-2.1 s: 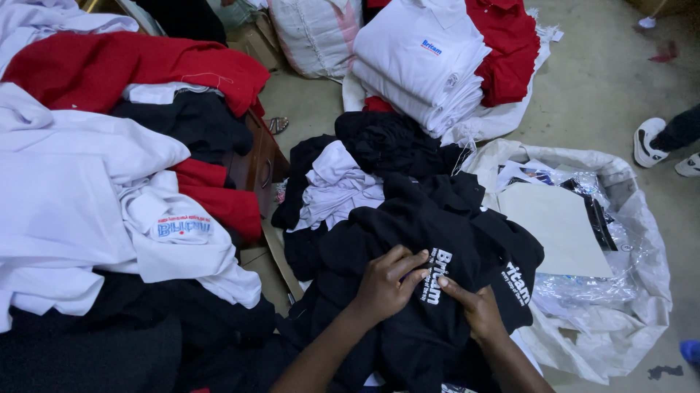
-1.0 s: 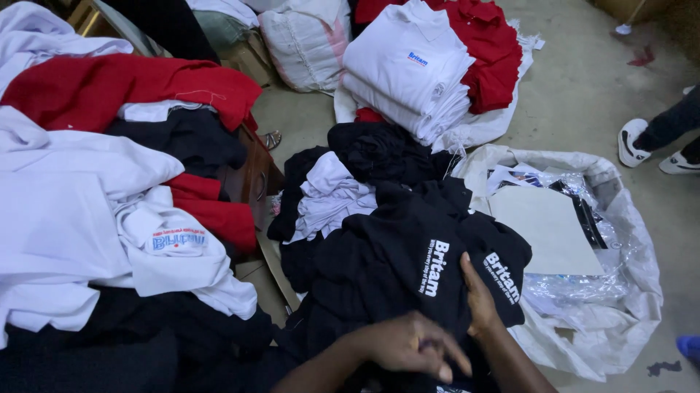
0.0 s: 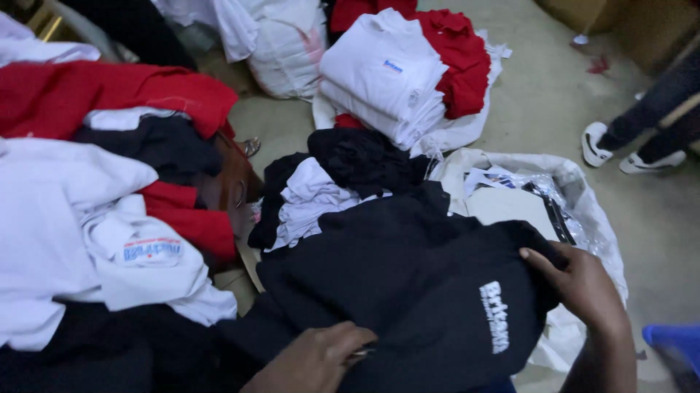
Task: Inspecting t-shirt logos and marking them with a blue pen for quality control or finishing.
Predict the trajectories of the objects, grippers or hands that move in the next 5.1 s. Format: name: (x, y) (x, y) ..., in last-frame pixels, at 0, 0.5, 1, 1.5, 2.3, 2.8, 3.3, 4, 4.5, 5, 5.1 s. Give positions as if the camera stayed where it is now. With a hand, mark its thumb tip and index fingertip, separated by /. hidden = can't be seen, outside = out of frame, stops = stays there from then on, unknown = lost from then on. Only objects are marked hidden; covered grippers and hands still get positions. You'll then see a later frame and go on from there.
black Britam polo shirt: (416, 300) (373, 280) (373, 256) (364, 245) (396, 366) stops
white Britam polo shirt: (314, 215) (314, 215) (314, 215) (321, 196) (349, 211) (362, 286) (365, 284) (365, 261) stops
blue pen-like thread snips: (359, 353) (328, 247) (327, 234) (315, 214) (322, 232) (316, 236) (346, 292) (386, 287) stops
left hand: (341, 353)/(362, 335) (326, 253)/(330, 255) (322, 240)/(329, 239) (313, 206)/(315, 205) (331, 227)/(333, 227) (328, 253)/(319, 234) (362, 303)/(351, 267) (387, 298)/(384, 275) (390, 297)/(385, 272) (385, 302)/(393, 281) (386, 302)/(393, 280)
right hand: (526, 258)/(532, 266) (351, 222)/(353, 210) (357, 243)/(364, 232) (354, 221)/(361, 227) (400, 197)/(394, 191) (448, 271)/(443, 267) (422, 314)/(413, 305) (417, 283)/(420, 265) (413, 285)/(416, 267) (424, 281)/(415, 277) (425, 280)/(413, 277)

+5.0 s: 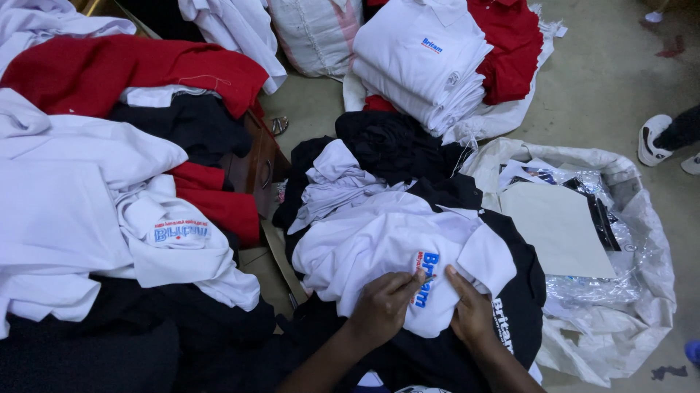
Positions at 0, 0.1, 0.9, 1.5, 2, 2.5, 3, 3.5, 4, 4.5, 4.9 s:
blue pen-like thread snips: (417, 281) (419, 282) (412, 270) (402, 281) (414, 279) (417, 276) (415, 276) (417, 274) (418, 277) (417, 275) (408, 284)
left hand: (413, 295)/(424, 274) (414, 294)/(424, 273) (410, 281)/(412, 258) (409, 291)/(410, 262) (419, 288)/(423, 263) (420, 281)/(424, 260) (416, 283)/(423, 264) (419, 281)/(425, 263) (419, 284)/(426, 265) (419, 280)/(424, 263) (417, 286)/(422, 265)
right hand: (453, 277)/(444, 271) (455, 275)/(442, 271) (453, 290)/(440, 282) (457, 289)/(445, 282) (452, 278)/(456, 258) (440, 270)/(440, 277) (441, 274)/(441, 277) (441, 274)/(441, 274) (443, 275)/(440, 273) (441, 276)/(441, 275) (445, 270)/(444, 276)

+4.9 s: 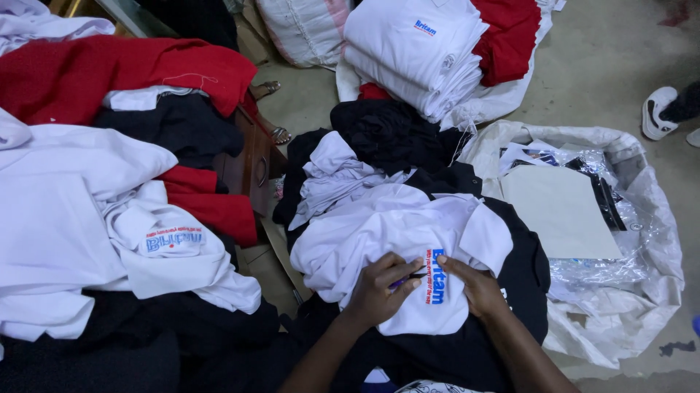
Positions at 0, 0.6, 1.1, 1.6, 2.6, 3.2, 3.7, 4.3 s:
blue pen-like thread snips: (407, 279) (408, 279) (414, 274) (412, 266) (416, 278) (416, 276) (411, 289) (414, 288)
left hand: (416, 281)/(420, 259) (417, 283)/(421, 263) (421, 282)/(424, 262) (419, 269)/(421, 254) (419, 284)/(425, 266) (420, 280)/(425, 269) (420, 292)/(424, 271) (422, 294)/(426, 272)
right hand: (444, 261)/(444, 267) (443, 264)/(442, 266) (441, 264)/(440, 266) (447, 275)/(440, 267) (441, 268)/(452, 273) (443, 274)/(449, 280) (445, 270)/(445, 274) (446, 268)/(450, 270)

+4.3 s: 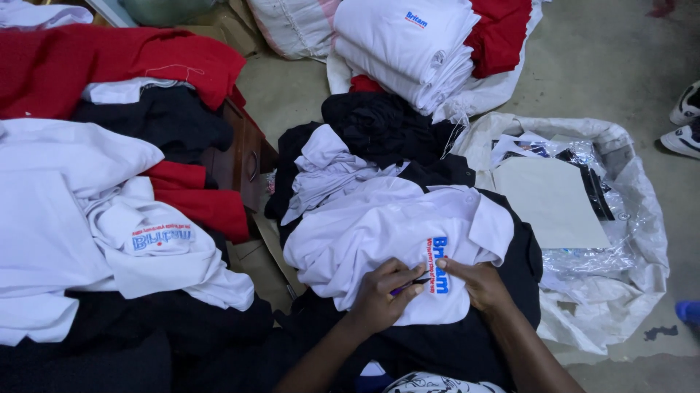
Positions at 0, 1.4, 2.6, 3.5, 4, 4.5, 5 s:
blue pen-like thread snips: (411, 284) (410, 286) (416, 284) (415, 282) (438, 308) (425, 292) (413, 277)
left hand: (419, 290)/(424, 268) (423, 292)/(425, 272) (424, 290)/(426, 276) (420, 289)/(424, 270) (437, 313)/(444, 292) (427, 378)/(455, 378) (427, 286)/(418, 248)
right hand: (443, 263)/(446, 264) (444, 260)/(445, 261) (443, 261)/(445, 270) (442, 261)/(449, 270) (474, 243)/(457, 239) (448, 260)/(449, 258) (439, 255)/(437, 258)

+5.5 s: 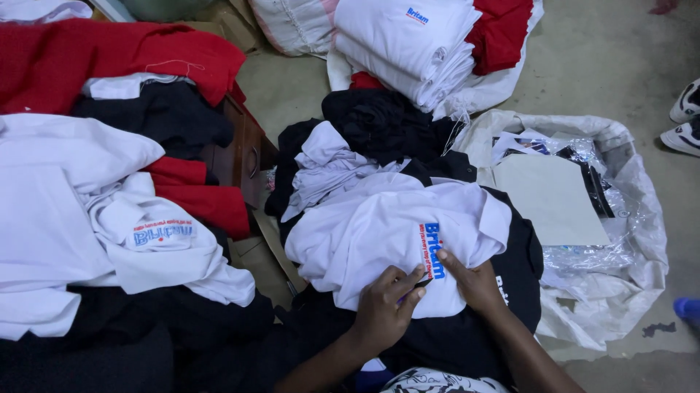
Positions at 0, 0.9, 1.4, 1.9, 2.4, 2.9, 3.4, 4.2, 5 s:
white Britam polo shirt: (396, 238) (397, 239) (399, 240) (399, 240) (397, 239) (397, 238) (395, 236) (415, 262) (384, 256)
blue pen-like thread snips: (416, 287) (413, 288) (413, 286) (414, 287) (419, 284) (419, 283) (402, 298) hidden (332, 180)
left hand: (423, 292)/(422, 271) (422, 290)/(426, 270) (422, 291)/(426, 270) (422, 291)/(426, 272) (426, 290)/(429, 268) (423, 289)/(431, 270) (430, 317)/(440, 286) (363, 222)/(382, 211) (342, 174)/(345, 176)
right hand: (442, 256)/(443, 251) (442, 258)/(449, 245) (443, 258)/(452, 246) (443, 258)/(452, 245) (444, 257)/(450, 244) (444, 258)/(454, 243) (445, 257)/(448, 254) (447, 183)/(440, 170) (371, 202)/(376, 205)

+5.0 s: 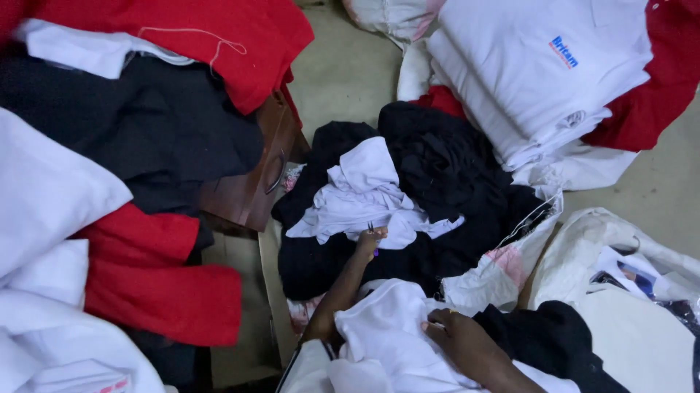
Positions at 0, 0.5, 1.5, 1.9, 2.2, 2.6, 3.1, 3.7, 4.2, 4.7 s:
white Britam polo shirt: (405, 344) (409, 359) (412, 349) outside stops
white Britam polo shirt: (366, 210) (369, 231) (370, 212) (440, 386) outside outside outside outside outside outside
blue pen-like thread snips: (372, 235) (385, 283) hidden hidden hidden outside outside outside outside outside
left hand: (387, 233)/(388, 234) (396, 273)/(398, 265) (381, 225)/(386, 231) outside outside outside outside outside outside outside
right hand: (430, 333)/(432, 330) (431, 345)/(433, 347) (422, 321)/(426, 328) (440, 340)/(455, 289) outside/(527, 364) outside outside outside outside outside

